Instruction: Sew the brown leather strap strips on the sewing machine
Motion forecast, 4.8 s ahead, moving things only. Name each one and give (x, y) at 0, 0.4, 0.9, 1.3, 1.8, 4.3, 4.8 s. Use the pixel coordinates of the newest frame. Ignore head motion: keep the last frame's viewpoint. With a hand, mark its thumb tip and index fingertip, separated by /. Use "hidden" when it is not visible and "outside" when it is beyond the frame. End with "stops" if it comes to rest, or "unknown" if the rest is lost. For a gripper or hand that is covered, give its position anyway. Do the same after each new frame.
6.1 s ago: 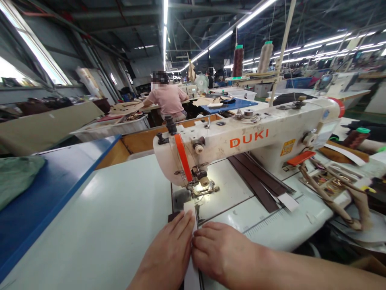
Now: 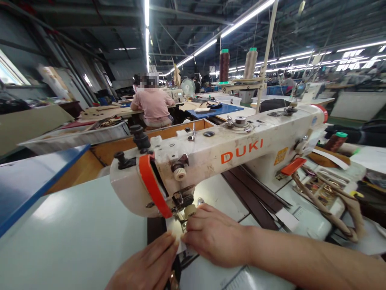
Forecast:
brown zipper tape with metal pull: (157, 232) (175, 258) (119, 288) outside outside hidden outside
white-backed brown leather strip: (175, 230) (172, 225) (142, 263) outside outside hidden outside
right hand: (188, 248)/(191, 246) (186, 238)/(189, 238) (193, 245)/(190, 249) (196, 245)/(197, 251) (182, 284)/outside (272, 212)/(256, 209) unknown

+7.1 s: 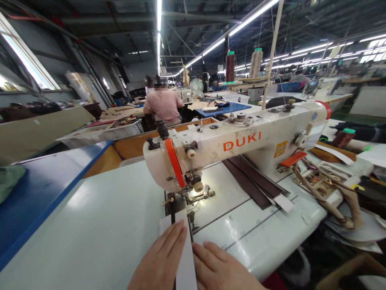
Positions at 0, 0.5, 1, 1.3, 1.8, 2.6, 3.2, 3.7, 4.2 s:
brown zipper tape with metal pull: (174, 222) (173, 219) (173, 218) (173, 218) (174, 218) (176, 274) outside (182, 262) (182, 255)
white-backed brown leather strip: (165, 226) (165, 225) (165, 224) (165, 224) (165, 225) (165, 225) (164, 225) (168, 209) (168, 205)
white-backed brown leather strip: (186, 258) (186, 254) (187, 253) (187, 251) (188, 253) (187, 264) (186, 264) (189, 246) (190, 248)
left hand: (169, 258)/(187, 234) (170, 257)/(188, 231) (170, 255)/(187, 230) (170, 256)/(190, 229) (170, 259)/(189, 230) (168, 252)/(186, 230) (179, 249)/(189, 231) (185, 225)/(191, 211) (186, 219)/(191, 208)
right hand: (189, 283)/(183, 265) (189, 278)/(183, 264) (189, 278)/(183, 265) (189, 276)/(182, 264) (191, 274)/(184, 260) (189, 287)/(190, 270) (190, 269)/(198, 271) (192, 243)/(199, 242) (192, 235)/(199, 235)

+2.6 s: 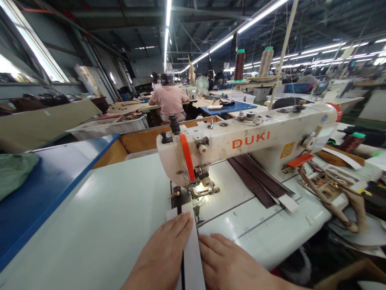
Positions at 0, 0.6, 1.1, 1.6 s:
brown zipper tape with metal pull: (182, 262) (183, 278) (187, 251) (188, 245)
white-backed brown leather strip: (172, 216) (171, 215) (174, 201) (175, 197)
white-backed brown leather strip: (192, 254) (192, 253) (195, 237) (195, 239)
left hand: (175, 241)/(191, 223) (185, 239)/(195, 223) (191, 217)/(197, 205) (192, 212)/(196, 201)
right hand: (195, 274)/(195, 259) (196, 258)/(203, 260) (197, 235)/(204, 234) (197, 227)/(203, 228)

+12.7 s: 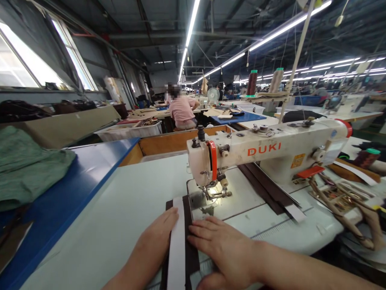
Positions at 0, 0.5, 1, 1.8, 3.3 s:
brown zipper tape with metal pull: (191, 250) (189, 245) (206, 246) (210, 225) (210, 226)
white-backed brown leather strip: (177, 247) (177, 244) (196, 249) (206, 242) (205, 239)
left hand: (170, 227)/(180, 216) (166, 230)/(179, 213) (183, 249)/(199, 230) (194, 234)/(208, 218) (194, 232)/(209, 217)
right hand: outside/(186, 241) (187, 249)/(190, 248) (202, 263)/(202, 245) (204, 268)/(202, 248) (203, 256)/(204, 248)

